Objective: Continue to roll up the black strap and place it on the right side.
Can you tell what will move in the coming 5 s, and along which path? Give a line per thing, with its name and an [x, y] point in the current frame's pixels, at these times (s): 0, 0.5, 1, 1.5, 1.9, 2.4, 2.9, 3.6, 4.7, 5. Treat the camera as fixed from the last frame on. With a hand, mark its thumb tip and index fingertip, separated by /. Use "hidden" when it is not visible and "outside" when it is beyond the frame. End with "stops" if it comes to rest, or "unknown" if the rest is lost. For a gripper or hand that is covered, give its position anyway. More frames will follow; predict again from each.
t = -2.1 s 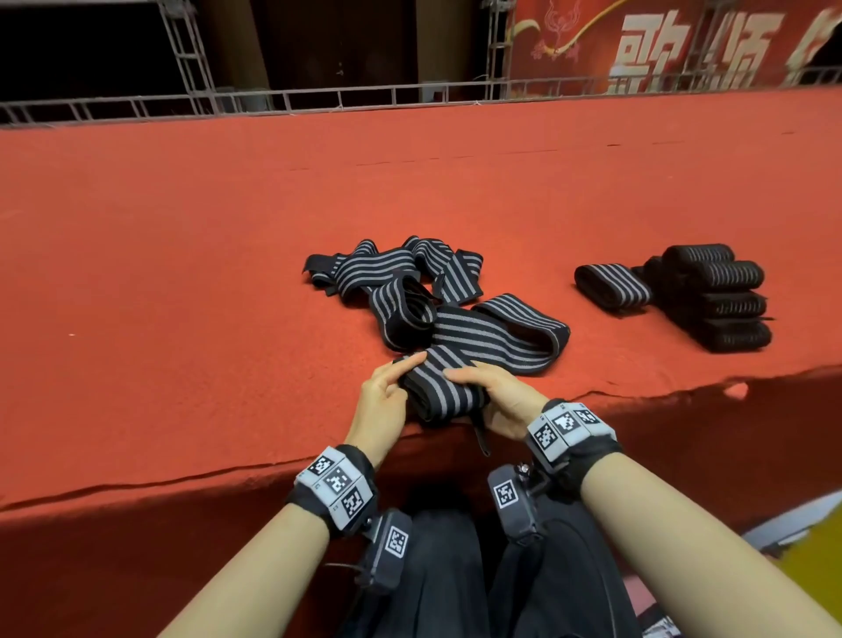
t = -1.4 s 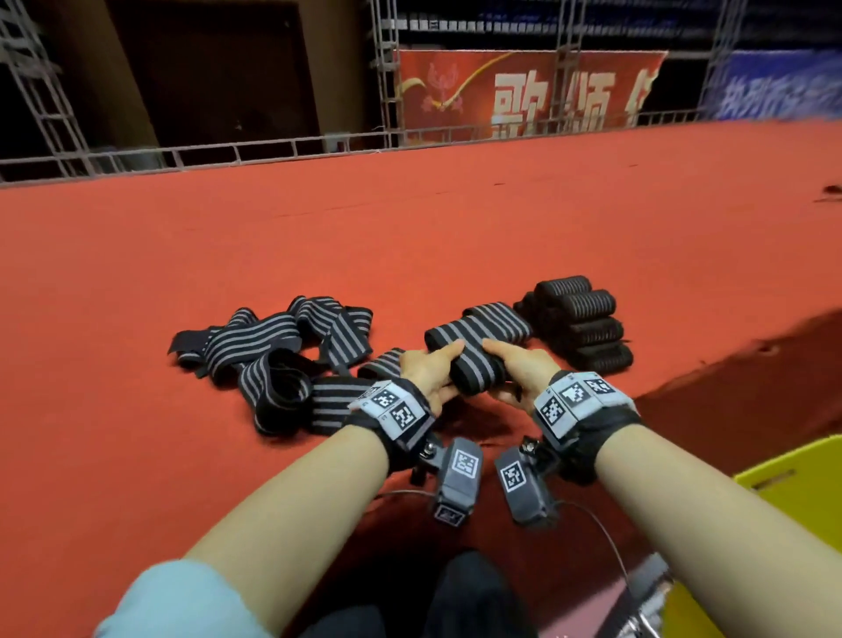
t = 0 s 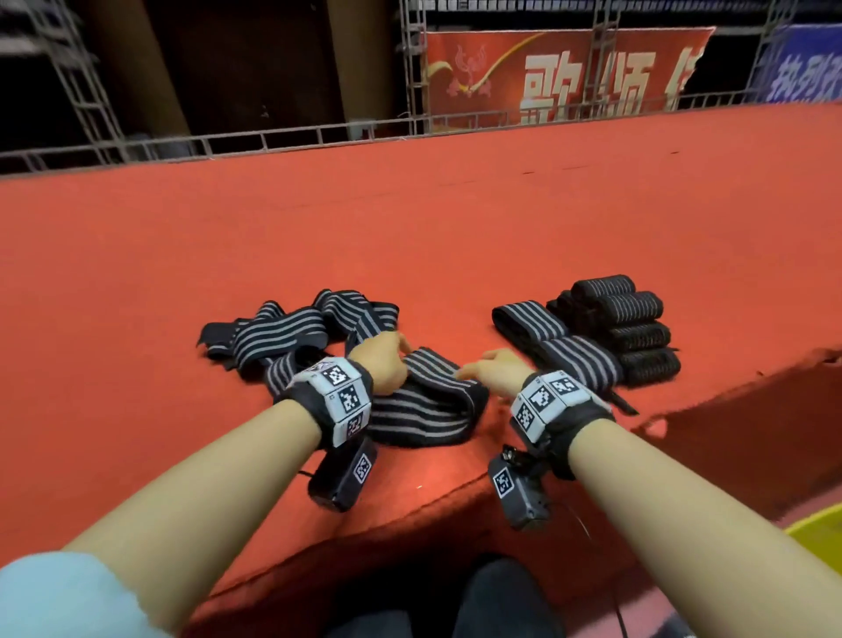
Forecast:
black strap with grey stripes: [428, 399] [389, 377] [399, 390] [393, 416] [416, 393] [422, 391] [422, 391] [418, 394] [344, 406] [300, 388]
black strap with grey stripes: [289, 371] [281, 405] [243, 383] [237, 394] [237, 418] [239, 400] [214, 413] [208, 414] [237, 409] [230, 420]
left hand: [390, 367]/[406, 354] [270, 395]/[268, 382] [190, 401]/[190, 383] [231, 389]/[214, 396] [215, 417]/[209, 424] [267, 415]/[261, 376] [308, 381]/[310, 371] [338, 383]/[317, 384] [250, 330]/[243, 316] [261, 342]/[245, 325]
right hand: [453, 377]/[480, 366] [461, 334]/[470, 336] [473, 347]/[482, 336] [429, 381]/[446, 309] [328, 410]/[325, 390] [345, 401]/[344, 385] [353, 402]/[359, 394] [331, 425]/[309, 420] [342, 351]/[334, 351] [321, 320]/[309, 322]

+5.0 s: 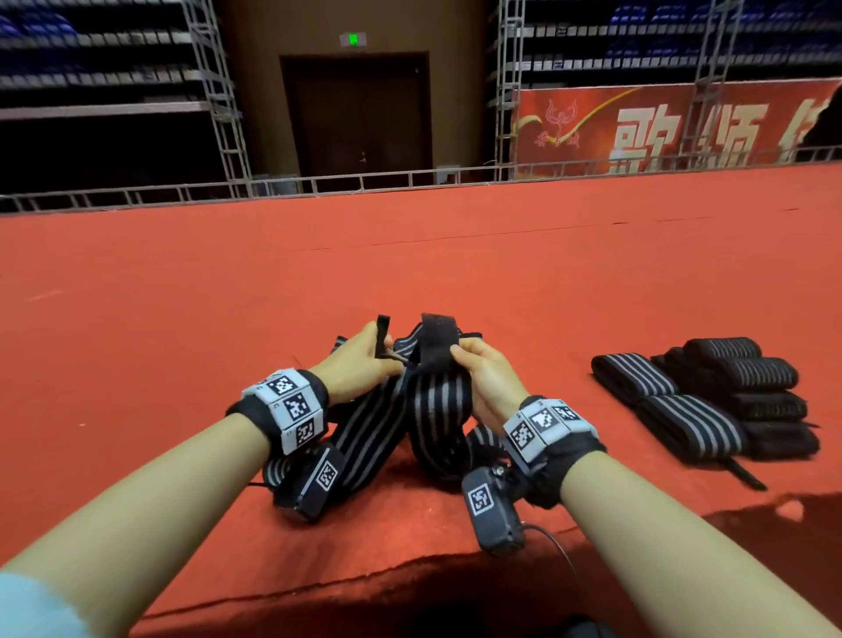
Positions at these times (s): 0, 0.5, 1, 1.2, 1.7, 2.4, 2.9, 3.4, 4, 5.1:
black strap with grey stripes: [441, 408] [476, 391] [488, 408] [490, 420] [440, 448] [442, 426] [432, 406] [449, 406] [454, 353] [451, 143]
black strap with grey stripes: [366, 428] [324, 457] [358, 448] [369, 454] [344, 437] [376, 441] [318, 425] [387, 430] [397, 417] [359, 402]
left hand: [398, 363]/[388, 347] [327, 404]/[318, 411] [363, 409]/[359, 394] [400, 412]/[381, 407] [365, 356]/[353, 358] [379, 342]/[396, 341] [318, 313]/[318, 314] [380, 296]/[368, 305] [389, 271]/[386, 269] [284, 188]/[293, 195]
right hand: [450, 350]/[441, 350] [513, 333]/[507, 329] [516, 345]/[508, 345] [508, 364]/[495, 362] [438, 412]/[433, 417] [440, 373]/[425, 370] [443, 350]/[427, 348] [444, 332]/[430, 331] [486, 269]/[490, 277] outside

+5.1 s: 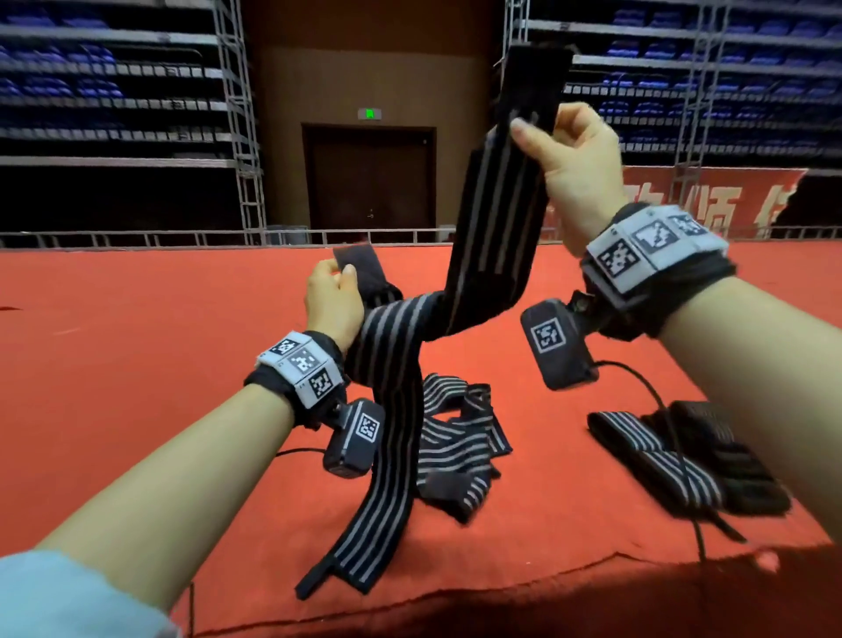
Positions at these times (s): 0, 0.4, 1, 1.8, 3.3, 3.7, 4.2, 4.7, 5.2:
black strap with grey stripes: [487, 250] [472, 380] [457, 449] [457, 460] [438, 410] [456, 467] [456, 484] [446, 469] [446, 463]
black strap with grey stripes: [392, 441] [382, 407] [407, 463] [414, 474] [431, 418] [453, 466] [456, 484] [446, 469] [446, 463]
left hand: [346, 264]/[350, 268] [362, 256]/[368, 260] [430, 316]/[435, 305] [425, 312]/[425, 320] [411, 255]/[435, 259] [430, 342]/[444, 331] [449, 367]/[447, 366] [432, 377]/[438, 363] [442, 391]/[457, 408]
right hand: [488, 123]/[521, 134] [448, 237]/[439, 239] [448, 318]/[432, 327] [444, 326]/[436, 342] [449, 260]/[431, 255] [470, 351]/[450, 334] [471, 364]/[451, 350] [438, 404]/[434, 386] [446, 397]/[441, 383]

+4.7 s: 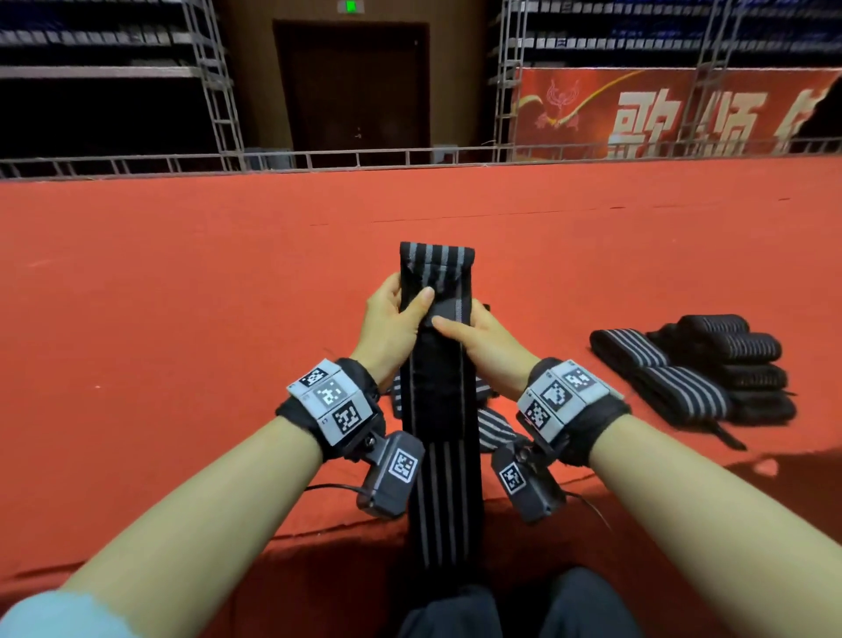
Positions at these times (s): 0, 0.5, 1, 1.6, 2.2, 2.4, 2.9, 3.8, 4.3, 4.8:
black strap with grey stripes: [442, 388] [443, 380] [442, 386] [439, 364] [440, 359] [444, 353] [443, 353] [450, 340] [455, 331] [459, 304]
black strap with grey stripes: [442, 388] [443, 380] [442, 386] [439, 364] [440, 359] [444, 353] [443, 353] [450, 340] [455, 331] [459, 304]
left hand: [425, 290]/[432, 274] [437, 304]/[454, 324] [430, 322]/[441, 313] [416, 291]/[434, 266] [396, 279]/[413, 263] [438, 309]/[441, 309] [421, 306]/[425, 286] [449, 297]/[447, 297] [435, 283]/[439, 303] [437, 317]/[438, 289]
right hand: [432, 320]/[428, 301] [442, 312]/[436, 297] [438, 326]/[435, 308] [442, 332]/[424, 337] [444, 296]/[432, 299] [447, 288]/[441, 286] [465, 308]/[452, 339] [451, 297]/[465, 292] [442, 306]/[452, 292] [470, 316]/[454, 304]

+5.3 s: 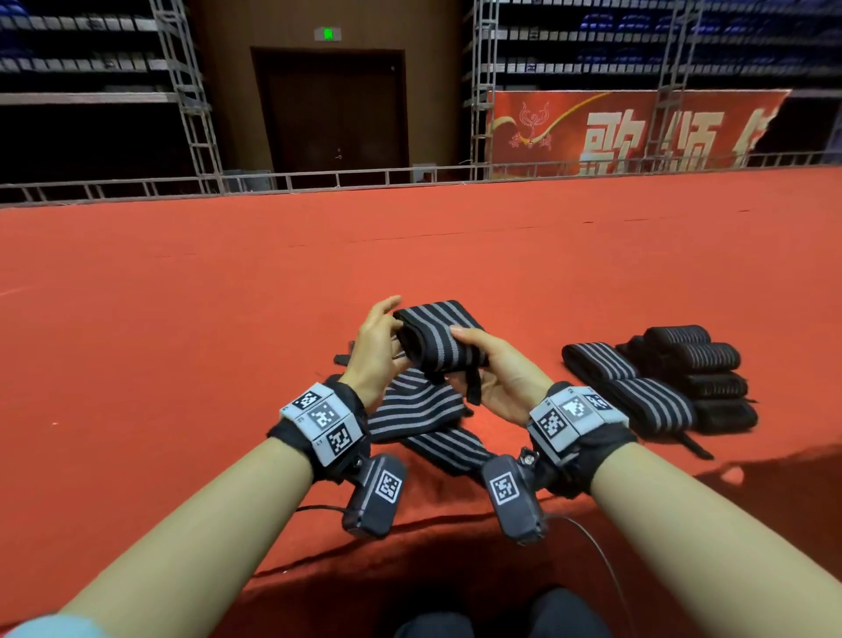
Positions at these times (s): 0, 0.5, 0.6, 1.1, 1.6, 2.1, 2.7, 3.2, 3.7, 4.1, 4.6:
black strap with grey stripes: [441, 337] [579, 331] [592, 332] [613, 343] stops
black strap with grey stripes: [441, 337] [579, 331] [592, 332] [613, 343] stops
black strap with grey stripes: [416, 405] [416, 405] [416, 405] [416, 405] [416, 405] [416, 405] [416, 396] [410, 403] [423, 397] [403, 402] [338, 403]
black strap with grey stripes: [450, 449] [450, 449] [450, 449] [450, 449] [450, 449] [450, 449] [482, 424] [471, 409] [481, 412] [481, 414] [455, 438]
left hand: [407, 320]/[417, 303] [574, 329]/[567, 333] [591, 332]/[585, 337] [607, 340]/[598, 353] [581, 331]/[554, 340] [405, 416]/[381, 389] [388, 412]/[392, 407] [325, 428]/[334, 411] [431, 423]/[399, 380] [424, 401]/[418, 384] [273, 426]/[266, 396]
right hand: [448, 330]/[438, 340] [591, 335]/[591, 346] [609, 338]/[610, 350] [628, 349]/[629, 364] [631, 349]/[655, 350] [461, 424]/[473, 407] [488, 415]/[480, 409] [536, 406]/[540, 408] [522, 406]/[522, 402] [526, 405]/[522, 404] [540, 402]/[532, 405]

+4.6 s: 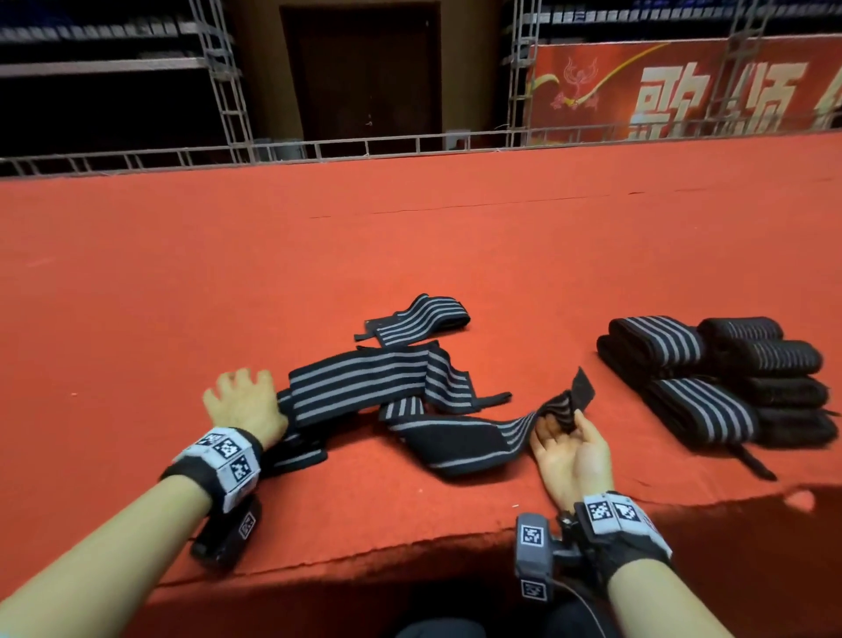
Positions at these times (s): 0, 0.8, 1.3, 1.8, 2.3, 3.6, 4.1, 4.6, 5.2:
black strap with grey stripes: [345, 391] [316, 435] [302, 381] [286, 422] [248, 432] [346, 406] [353, 367] [389, 380] [401, 355]
black strap with grey stripes: [467, 438] [389, 450] [412, 361] [453, 352] [421, 394] [456, 375] [496, 386] [469, 397] [512, 356]
left hand: [275, 413]/[270, 380] [346, 393]/[339, 389] [309, 368]/[302, 354] [260, 413]/[255, 396] [366, 393]/[343, 385] [394, 334]/[387, 349] [382, 250]/[387, 272] [394, 297]/[392, 293] [401, 299]/[388, 258]
right hand: [566, 403]/[557, 405] [331, 385]/[349, 389] [434, 271]/[434, 277] [479, 252]/[483, 259] [446, 339]/[444, 347] [558, 327]/[546, 326] [549, 320]/[533, 321] [494, 336]/[476, 335] [632, 188]/[553, 208]

